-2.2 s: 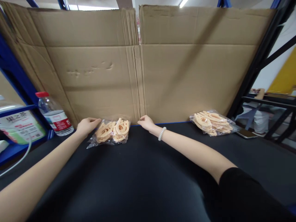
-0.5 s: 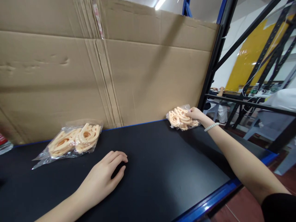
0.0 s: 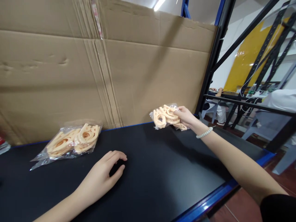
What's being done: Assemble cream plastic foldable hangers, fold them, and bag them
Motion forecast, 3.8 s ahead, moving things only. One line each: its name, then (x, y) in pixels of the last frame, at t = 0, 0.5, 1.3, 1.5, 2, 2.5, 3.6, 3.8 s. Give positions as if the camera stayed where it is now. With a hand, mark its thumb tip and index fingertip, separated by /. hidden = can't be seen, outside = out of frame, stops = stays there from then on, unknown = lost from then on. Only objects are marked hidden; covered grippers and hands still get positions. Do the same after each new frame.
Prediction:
clear plastic hanger bag: (166, 117) (133, 160) (134, 163) (135, 162) (133, 167) (130, 168) (121, 154) (125, 158)
left hand: (123, 165)/(126, 162) (118, 157)/(121, 155) (129, 189)/(136, 157) (129, 181)/(135, 156) (125, 188)/(134, 158) (122, 180)/(130, 154) (108, 153)/(114, 143) (117, 166)/(120, 147)
right hand: (171, 111)/(171, 112) (148, 156)/(153, 159) (156, 164)/(143, 143) (151, 153)/(142, 141) (147, 158)/(139, 149) (146, 154)/(141, 152) (146, 142)/(147, 144) (148, 137)/(149, 141)

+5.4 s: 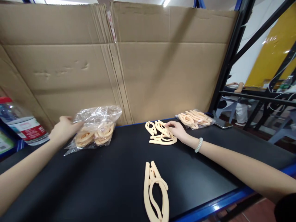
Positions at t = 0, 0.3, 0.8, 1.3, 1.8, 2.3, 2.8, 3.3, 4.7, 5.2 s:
cream foldable hanger: (156, 192) (156, 192) (150, 173) (124, 129) stops
cream foldable hanger: (163, 140) (163, 140) (163, 140) (163, 141) (163, 140) (143, 138) (148, 155) (149, 174) (133, 159) (140, 172)
cream foldable hanger: (167, 131) (166, 131) (165, 131) (161, 130) (156, 127) stops
cream hanger end piece: hidden hidden hidden hidden hidden hidden hidden hidden (162, 124) (186, 167)
cream curved hanger arm: hidden hidden hidden hidden hidden hidden hidden hidden (148, 151) (151, 177)
cream hanger hook: hidden hidden hidden hidden hidden hidden hidden hidden (134, 149) (140, 171)
right hand: (164, 126)/(165, 126) (168, 129)/(165, 127) (168, 129)/(164, 127) (164, 130)/(162, 126) (171, 142)/(170, 136) (159, 144)/(150, 138) (155, 153)/(146, 149) (152, 174)/(151, 164) (156, 135)/(159, 137) (151, 156)/(149, 154)

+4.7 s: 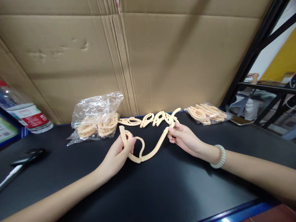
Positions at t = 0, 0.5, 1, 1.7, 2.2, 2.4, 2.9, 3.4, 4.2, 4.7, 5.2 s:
cream foldable hanger: (140, 154) (148, 169) (134, 159) (148, 157) (147, 155) (147, 158) (146, 156) (147, 159) (147, 161) (148, 166) (149, 165)
cream hanger end piece: (174, 117) (206, 170) (183, 164) (172, 145) (160, 146) (162, 149) (173, 148) (177, 157) (177, 162) (177, 192) (178, 195)
cream curved hanger arm: (157, 147) (163, 177) (151, 169) hidden hidden hidden hidden hidden hidden hidden hidden
cream hanger hook: (142, 144) (149, 169) (143, 156) hidden hidden hidden hidden hidden hidden hidden hidden
left hand: (135, 137)/(132, 147) (138, 157)/(143, 156) (129, 137)/(128, 140) (150, 172)/(155, 151) (144, 154)/(150, 151) (144, 155)/(147, 157) (144, 152)/(146, 157) (145, 155)/(148, 158) (144, 155)/(148, 158) (142, 159)/(143, 167) (141, 158)/(145, 165)
right hand: (167, 129)/(170, 131) (162, 153)/(159, 150) (164, 157)/(161, 153) (168, 145)/(170, 148) (168, 153)/(165, 156) (171, 156)/(167, 158) (165, 156)/(164, 147) (162, 158)/(159, 157) (165, 157)/(160, 161) (163, 178)/(166, 177) (164, 180)/(167, 178)

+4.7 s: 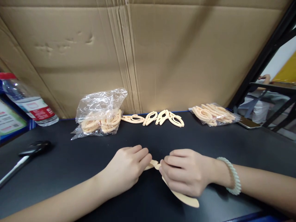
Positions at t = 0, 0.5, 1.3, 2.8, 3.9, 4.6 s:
cream foldable hanger: (150, 165) (151, 164) (147, 165) (150, 151) (143, 143) (142, 143)
cream hanger end piece: (179, 194) (181, 198) (154, 187) (172, 126) stops
cream curved hanger arm: hidden hidden hidden (156, 146) (161, 144) (172, 142)
left hand: (144, 158)/(145, 165) (143, 157)/(147, 163) (140, 159)/(151, 165) (147, 156)/(149, 155) (139, 144)/(143, 143) (144, 140)/(146, 140)
right hand: (166, 179)/(168, 178) (166, 181)/(170, 179) (169, 210)/(164, 196) (169, 141)/(169, 145) (175, 134)/(171, 137) (164, 148)/(165, 151)

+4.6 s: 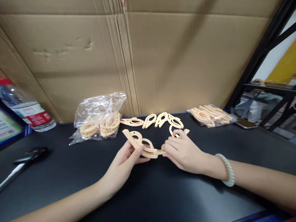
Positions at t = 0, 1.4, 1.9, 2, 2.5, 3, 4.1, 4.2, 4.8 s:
cream foldable hanger: (142, 147) (139, 148) (141, 148) (143, 149) (146, 151) (146, 152) (144, 148) (143, 148) (142, 151)
cream curved hanger arm: (172, 144) (169, 140) (167, 130) stops
cream hanger end piece: hidden hidden hidden hidden hidden (151, 147) (153, 150) (155, 151) (172, 153)
cream hanger hook: (149, 144) (145, 144) (146, 144) (148, 145) (151, 152) (160, 164) (156, 173) (154, 174) (149, 178)
left hand: (144, 144)/(146, 144) (143, 141)/(144, 144) (144, 142)/(145, 144) (147, 144)/(147, 143) (153, 152)/(153, 144) (152, 153)/(153, 145) (147, 152)/(147, 139) (147, 152)/(146, 139) (141, 152)/(148, 145)
right hand: (165, 151)/(166, 154) (167, 152)/(160, 155) (169, 150)/(163, 150) (169, 149)/(165, 149) (166, 161)/(153, 160) (168, 159)/(155, 157) (168, 146)/(156, 133) (168, 146)/(156, 133) (163, 144)/(160, 142)

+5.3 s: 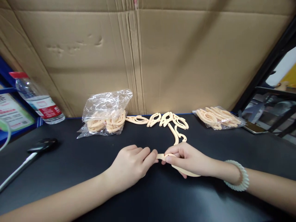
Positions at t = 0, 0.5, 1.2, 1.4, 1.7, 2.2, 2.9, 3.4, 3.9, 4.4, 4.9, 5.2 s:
cream foldable hanger: (156, 157) (147, 162) (132, 163) (132, 163) (139, 163) (146, 157) (150, 155) (149, 158) (147, 160) (150, 160) (149, 157) (150, 157)
cream hanger end piece: (180, 169) (167, 169) (183, 125) (183, 136) stops
cream hanger hook: (147, 179) (140, 184) (143, 171) (143, 167) (144, 162) (154, 147) (172, 142) (171, 150) (168, 153) (165, 142) (165, 137) (162, 138)
left hand: (155, 157)/(154, 155) (153, 156)/(147, 166) (147, 138)/(146, 149) (147, 138)/(146, 149) (148, 138)/(143, 145) (149, 140)/(138, 143) (148, 146)/(145, 130) (164, 170)/(158, 174) (164, 175)/(156, 178) (158, 165)/(155, 171) (154, 161)/(155, 168) (154, 163)/(164, 161)
right hand: (163, 158)/(164, 168) (168, 168)/(167, 173) (188, 128)/(182, 129) (190, 136)/(181, 139) (187, 135)/(177, 136) (172, 162)/(161, 160) (168, 169)/(169, 163) (162, 181)/(169, 174) (163, 179)/(168, 175) (167, 160)/(164, 156) (170, 146)/(163, 145) (168, 151)/(164, 155)

